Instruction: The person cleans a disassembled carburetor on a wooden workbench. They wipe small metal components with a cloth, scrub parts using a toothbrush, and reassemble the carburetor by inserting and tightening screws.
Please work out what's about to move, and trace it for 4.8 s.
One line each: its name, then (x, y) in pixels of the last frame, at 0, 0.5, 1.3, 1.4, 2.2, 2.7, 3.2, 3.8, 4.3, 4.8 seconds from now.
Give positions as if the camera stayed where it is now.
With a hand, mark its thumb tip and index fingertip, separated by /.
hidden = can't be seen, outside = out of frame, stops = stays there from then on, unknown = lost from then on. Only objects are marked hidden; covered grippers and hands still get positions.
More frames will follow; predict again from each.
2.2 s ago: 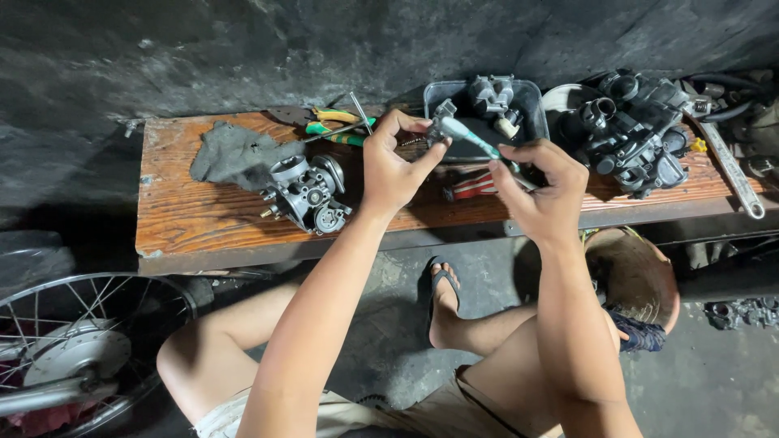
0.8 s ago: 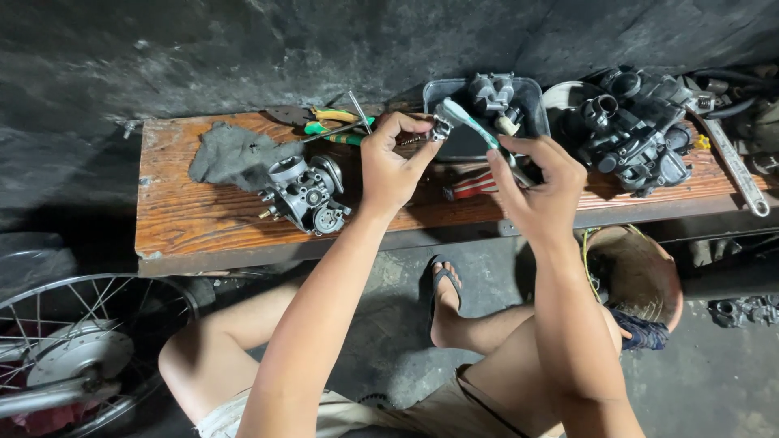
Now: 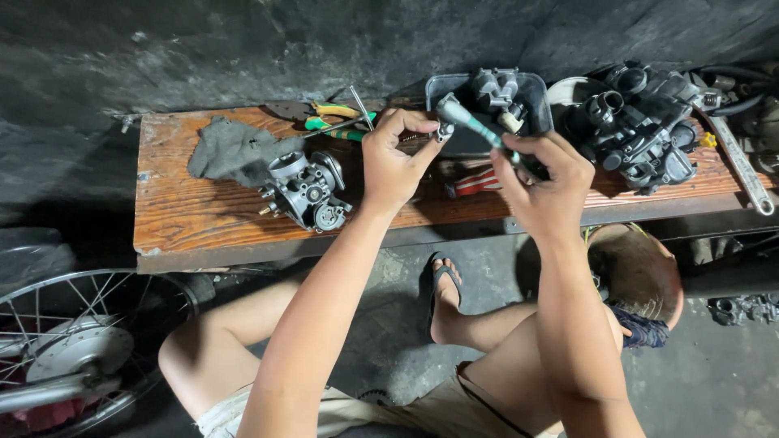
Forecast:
green and white toothbrush: (489, 135) (493, 150) (471, 150) (471, 151) (512, 134) (504, 132) (548, 143) (510, 134) stops
small metal carburetor part: (443, 130) (434, 129) (427, 130) (428, 130) (440, 119) (449, 125) (448, 133) (423, 134) (356, 165) (282, 224)
grey cloth: (237, 150) (237, 150) (237, 150) (237, 150) (237, 150) (237, 150) (237, 150) (237, 150) (228, 150) (137, 246)
left hand: (444, 133)/(434, 129) (433, 136)/(427, 128) (425, 130)/(415, 128) (425, 128)/(415, 124) (439, 126)/(435, 106) (448, 129)/(449, 109) (447, 143)/(444, 102) (385, 181)/(384, 157) (232, 183)/(225, 173) (73, 262)/(93, 247)
right hand: (498, 146)/(504, 141) (500, 158)/(507, 154) (474, 158)/(480, 155) (474, 158)/(480, 155) (527, 151)/(523, 135) (492, 134)/(486, 116) (461, 130)/(460, 120) (428, 135)/(429, 119) (366, 160)/(364, 149) (282, 230)/(281, 205)

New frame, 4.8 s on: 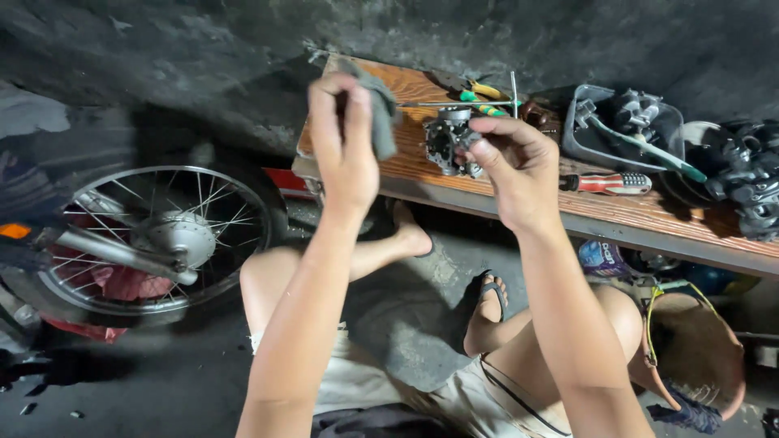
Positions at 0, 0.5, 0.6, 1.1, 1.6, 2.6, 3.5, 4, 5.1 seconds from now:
small metal carburetor part: (470, 139) (438, 175) (439, 178) (440, 211) (422, 225) (412, 172) (398, 159) (422, 188) (438, 188)
grey cloth: (375, 109) (409, 155) (410, 164) (412, 202) (417, 246) (396, 200) (422, 189) (435, 195) (450, 205)
left hand: (359, 92)/(369, 89) (421, 179)/(412, 167) (424, 183)/(416, 172) (417, 218)/(417, 207) (400, 225)/(404, 216) (412, 190)/(406, 151) (411, 171)/(406, 139) (421, 198)/(419, 176) (437, 203)/(433, 183)
right hand: (471, 142)/(473, 124) (429, 183)/(443, 154) (429, 188)/(453, 154) (450, 206)/(454, 203) (437, 222)/(438, 227) (426, 168)/(423, 172) (437, 184)/(438, 176) (444, 203)/(449, 188) (453, 199)/(443, 190)

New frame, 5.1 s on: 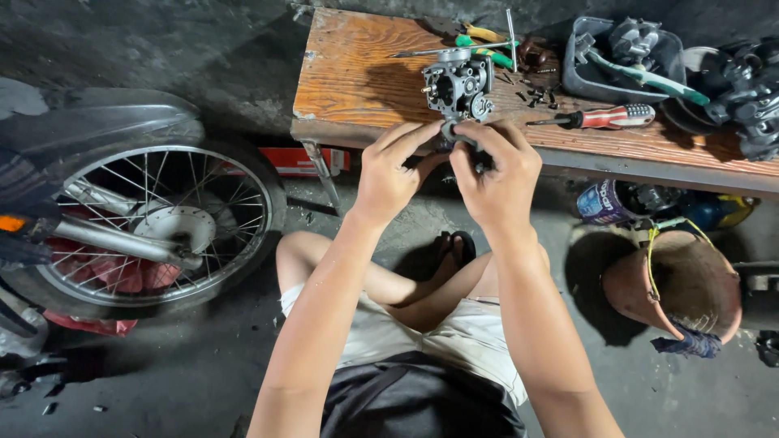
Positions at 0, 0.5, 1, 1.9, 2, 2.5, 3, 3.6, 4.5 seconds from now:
small metal carburetor part: (447, 131) (454, 129) (464, 134) (468, 133) (462, 139) (449, 134) (454, 138) (460, 125) (462, 131)
grey cloth: (460, 148) (455, 159) (468, 165) (469, 163) (465, 173) (451, 165) (473, 156) (467, 156) (465, 162)
left hand: (446, 149)/(441, 126) (442, 152)/(452, 126) (453, 156)/(463, 134) (467, 157)/(467, 138) (462, 157)/(462, 134) (446, 150)/(447, 128) (463, 154)/(450, 122) (463, 142)/(451, 115) (455, 140)/(460, 122)
right hand: (465, 139)/(454, 130) (466, 143)/(466, 133) (468, 137)/(471, 132) (481, 132)/(481, 130) (482, 129)/(482, 126) (459, 143)/(465, 133) (496, 133)/(499, 126) (477, 134)/(485, 124) (476, 130)/(479, 130)

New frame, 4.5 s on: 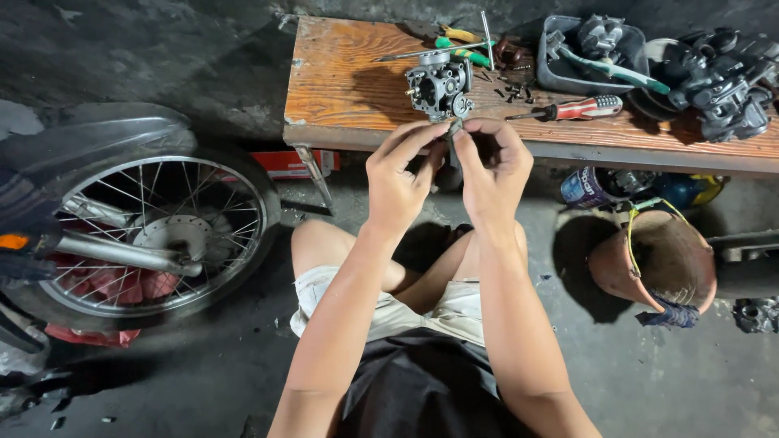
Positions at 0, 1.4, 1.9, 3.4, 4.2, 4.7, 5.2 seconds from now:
small metal carburetor part: (449, 130) (464, 122) (456, 136) (446, 128) (434, 122) (437, 128) (422, 126)
grey cloth: (453, 158) (466, 148) (467, 133) (458, 158) (434, 156) stops
left hand: (443, 138)/(447, 122) (459, 128)/(458, 112) (447, 126)/(448, 118) (447, 141)/(450, 107) (428, 124)/(426, 110) (431, 127)/(428, 112) (428, 140)/(418, 113)
right hand: (462, 128)/(464, 128) (484, 125)/(485, 116) (473, 124)/(476, 114) (459, 128)/(459, 123) (439, 129)/(445, 121) (450, 126)/(456, 118) (445, 136)/(453, 124)

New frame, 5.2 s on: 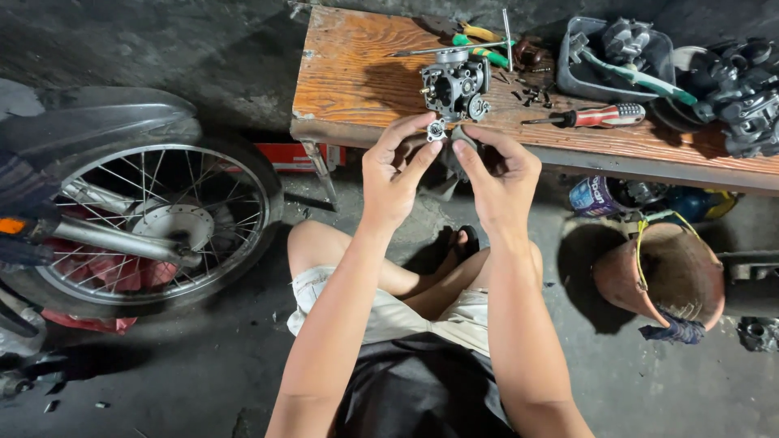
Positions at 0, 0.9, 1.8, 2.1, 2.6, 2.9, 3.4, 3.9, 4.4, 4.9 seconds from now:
small metal carburetor part: (436, 130) (458, 143) (437, 142) (450, 146) (454, 134) (457, 135) (438, 143) (440, 140) (463, 148) (441, 142)
grey cloth: (450, 164) (470, 166) (453, 172) (459, 166) (472, 158) (466, 166) (448, 172) (449, 172) (467, 175) (448, 169)
left hand: (441, 145)/(432, 116) (457, 154)/(453, 122) (439, 154)/(429, 125) (452, 160)/(442, 131) (458, 145)/(448, 115) (460, 149)/(454, 117) (443, 157)/(429, 129) (444, 154)/(427, 130) (468, 161)/(456, 127) (446, 160)/(430, 134)
right hand: (458, 142)/(468, 129) (480, 135)/(481, 124) (453, 156)/(455, 144) (470, 150)/(470, 136) (483, 138)/(485, 127) (473, 134)/(471, 128) (451, 158)/(452, 153) (458, 154)/(461, 144) (482, 141)/(476, 131) (466, 143)/(464, 135)

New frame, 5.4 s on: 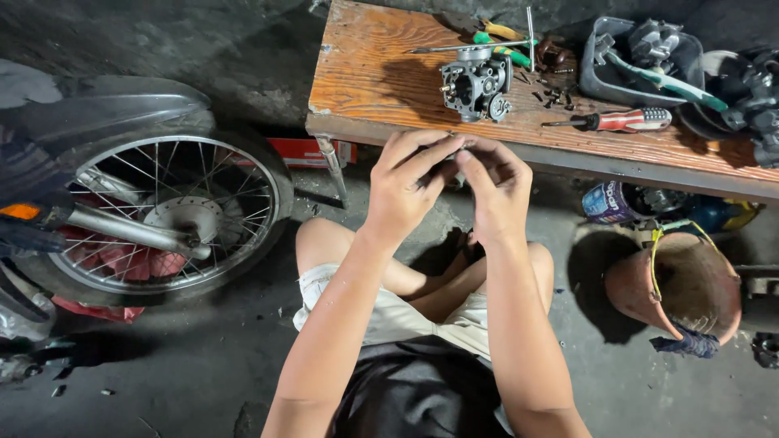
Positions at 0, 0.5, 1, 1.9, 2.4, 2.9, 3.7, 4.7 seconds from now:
small metal carburetor part: (459, 148) (489, 137) (483, 147) (459, 136) (514, 114) (537, 85) (536, 70) (537, 75)
grey cloth: (454, 176) (459, 151) (466, 166) (434, 151) (445, 127) outside (430, 18) (430, 18)
left hand: (458, 153)/(460, 143) (449, 132)/(451, 120) (472, 142)/(486, 131) (445, 148)/(444, 134) (441, 97)/(440, 75) outside (488, 109)/(494, 58) (486, 123)/(478, 48)
right hand: (463, 152)/(462, 141) (497, 148)/(488, 142) (479, 154)/(485, 140) (449, 146)/(468, 128) (510, 124)/(523, 115) (532, 91)/(539, 80) (534, 81)/(547, 65) (546, 81)/(545, 62)

